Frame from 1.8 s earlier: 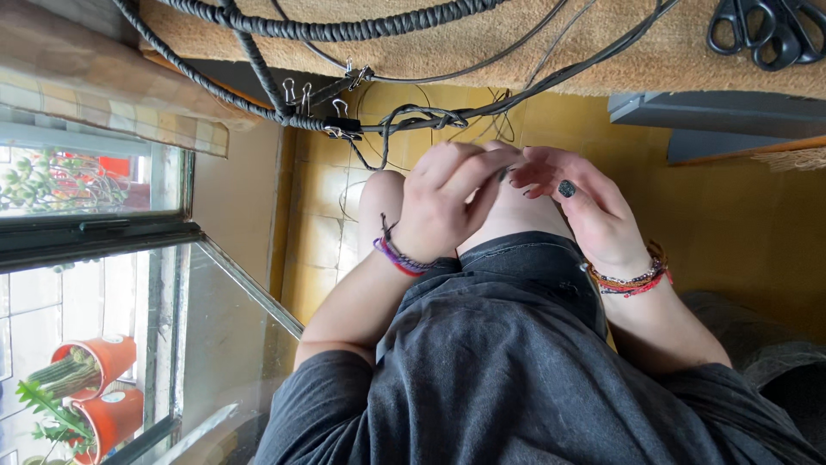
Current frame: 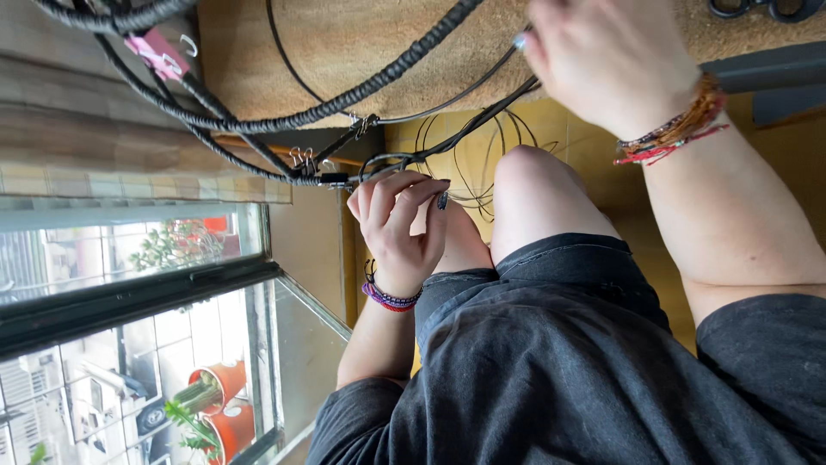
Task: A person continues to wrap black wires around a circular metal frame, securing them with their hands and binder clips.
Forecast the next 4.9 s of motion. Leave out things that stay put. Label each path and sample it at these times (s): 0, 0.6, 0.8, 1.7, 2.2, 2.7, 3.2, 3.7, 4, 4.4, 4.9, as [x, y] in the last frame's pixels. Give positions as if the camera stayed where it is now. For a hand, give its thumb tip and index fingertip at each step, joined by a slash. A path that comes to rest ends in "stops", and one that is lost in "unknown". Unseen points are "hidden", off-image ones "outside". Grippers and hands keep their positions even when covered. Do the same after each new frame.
long black cord: [471, 125] [469, 189] [554, 79] [522, 159] [527, 174] [501, 145] [458, 168] [490, 168] [453, 165] [452, 173] [450, 178]
left hand: [436, 197]/[446, 190] [431, 211]/[473, 202] [491, 231]/[502, 216] [480, 222]/[503, 179] [476, 243]/[489, 220] [479, 241]/[490, 230] [462, 241]/[478, 229] [491, 278]/[495, 268] [464, 257]/[483, 260] [426, 248]/[458, 221] [470, 261]/[480, 282]
right hand: [521, 35]/[534, 43] [532, 222]/[476, 205] [598, 148]/[555, 145] [508, 233]/[501, 254] [508, 227]/[476, 226] [513, 217]/[493, 211] [512, 224]/[504, 248] [525, 248]/[485, 232] [480, 267]/[471, 256] [503, 253]/[496, 251] [487, 292]/[458, 253]

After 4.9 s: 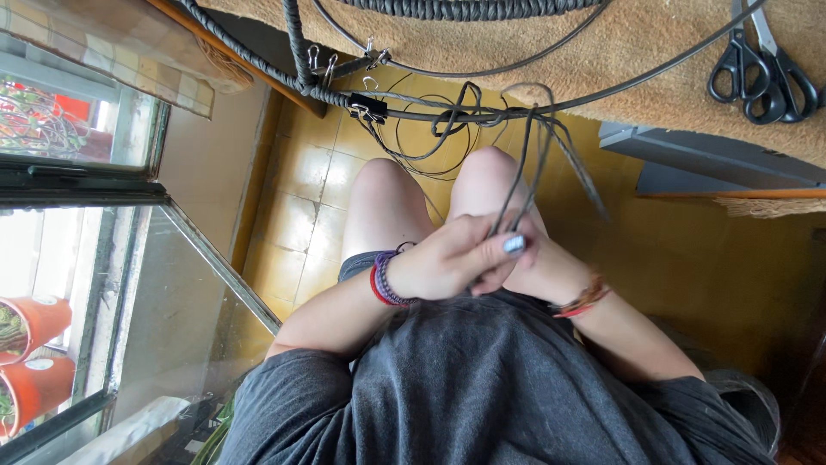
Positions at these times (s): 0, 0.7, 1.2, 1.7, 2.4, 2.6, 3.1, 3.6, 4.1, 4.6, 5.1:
long black cord: [527, 155] [575, 168] [569, 177] [518, 142] [540, 171] [477, 173] [520, 166] [480, 172] [473, 159] [487, 192] [520, 173]
left hand: [528, 250]/[515, 274] [499, 257]/[499, 256] [502, 261]/[517, 245] [503, 245]/[529, 230] [481, 226]/[484, 230] [472, 220]/[507, 188] [480, 193]/[517, 175] [478, 191]/[504, 208] [484, 198]/[497, 216] [485, 224]/[501, 220] [488, 215]/[499, 220]
right hand: [492, 284]/[478, 236] [587, 231]/[534, 226] [546, 263]/[532, 252] [525, 259]/[512, 259] [539, 219]/[520, 183] [506, 217]/[497, 223] [498, 224]/[495, 230] [493, 232]/[488, 231] [492, 235]/[483, 211] [487, 247]/[484, 240] [488, 255]/[491, 207]

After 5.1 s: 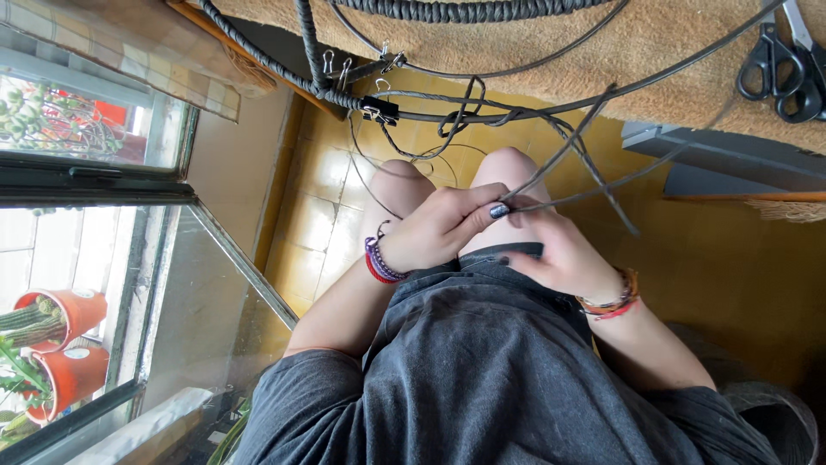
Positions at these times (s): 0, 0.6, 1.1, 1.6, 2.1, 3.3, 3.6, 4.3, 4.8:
long black cord: [536, 174] [546, 190] [571, 176] [554, 181] [531, 134] [541, 215] [522, 201] [516, 170] [502, 184]
left hand: [503, 217]/[514, 222] [477, 208]/[487, 203] [476, 188]/[501, 178] [465, 196]/[485, 188] [486, 163]/[484, 87] [401, 346]/[449, 346] [515, 130]/[501, 115] [536, 239]/[525, 211] [493, 266]/[553, 186]
right hand: [503, 258]/[506, 209] [515, 252]/[513, 183] [535, 224]/[508, 211] [550, 220]/[531, 182] [517, 236]/[507, 237] [645, 200]/[617, 192] [607, 207]/[583, 204] [505, 220]/[508, 214] [493, 242]/[487, 231]

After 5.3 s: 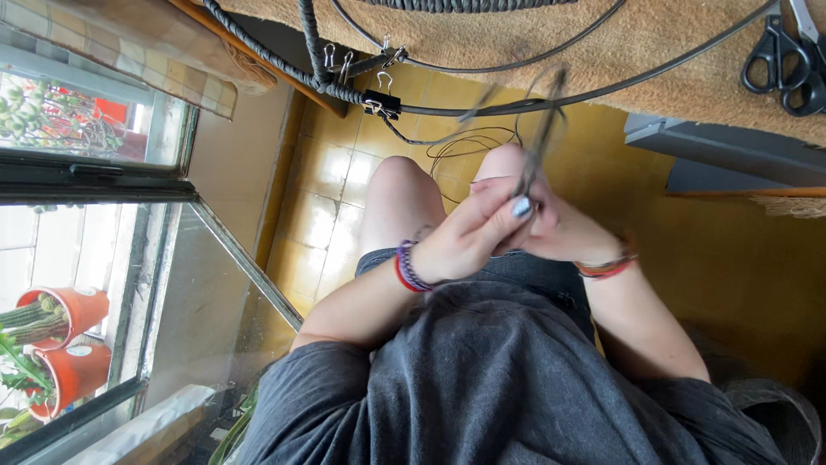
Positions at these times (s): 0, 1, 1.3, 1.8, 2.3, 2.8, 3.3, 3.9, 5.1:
long black cord: [532, 161] [499, 132] [508, 134] [504, 143] [522, 137] [505, 158] [504, 138] [527, 152] [527, 157]
left hand: [529, 212]/[543, 220] [476, 190]/[508, 166] [495, 210]/[516, 182] [509, 219]/[518, 211] [522, 220]/[517, 218] [518, 214]/[511, 231] [504, 184]/[521, 211] [500, 187]/[518, 201] [522, 187]/[528, 188]
right hand: [547, 207]/[520, 171] [502, 229]/[498, 226] [531, 222]/[518, 211] [498, 242]/[499, 249] [574, 195]/[542, 205] [542, 237]/[508, 190] [509, 217]/[508, 206] [507, 211]/[512, 215] [518, 200]/[506, 200]

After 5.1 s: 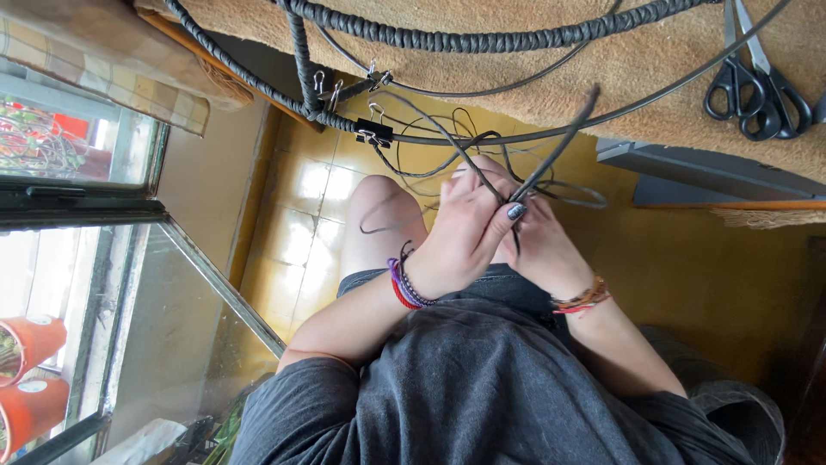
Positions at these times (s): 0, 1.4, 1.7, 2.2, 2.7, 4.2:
long black cord: [516, 181] [532, 159] [515, 157] [485, 156] [469, 164] [567, 168]
left hand: [516, 213]/[520, 213] [488, 263]/[489, 260] [508, 219]/[519, 220] [506, 216]/[510, 243] [495, 209]/[523, 217] [508, 255]/[512, 242]
right hand: [506, 221]/[493, 221] [552, 217]/[527, 214] [478, 251]/[495, 253] [494, 263]/[490, 244] [496, 254]/[493, 236] [565, 206]/[542, 208]

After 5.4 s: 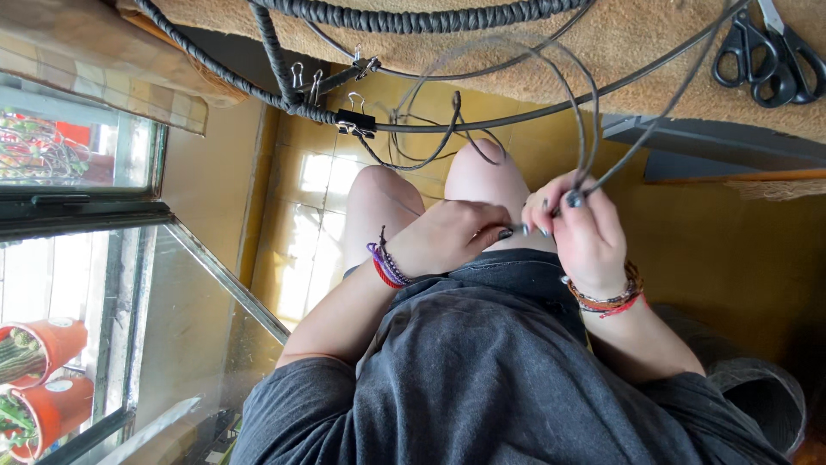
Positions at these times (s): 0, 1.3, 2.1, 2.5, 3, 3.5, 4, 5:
long black cord: [574, 155] [493, 156] [539, 153] [531, 150] [500, 146] [552, 156] [534, 162] [536, 145]
left hand: [511, 230]/[511, 227] [480, 197]/[497, 204] [461, 247]/[455, 249] [518, 187]/[542, 177] [493, 199]/[510, 218] [471, 216]/[468, 184] [521, 217]/[514, 210] [481, 193]/[485, 187]
right hand: [565, 205]/[534, 204] [568, 182]/[538, 164] [585, 176]/[550, 165] [480, 230]/[482, 196] [495, 227]/[485, 223] [554, 186]/[533, 200] [481, 231]/[489, 215] [553, 177]/[521, 161]

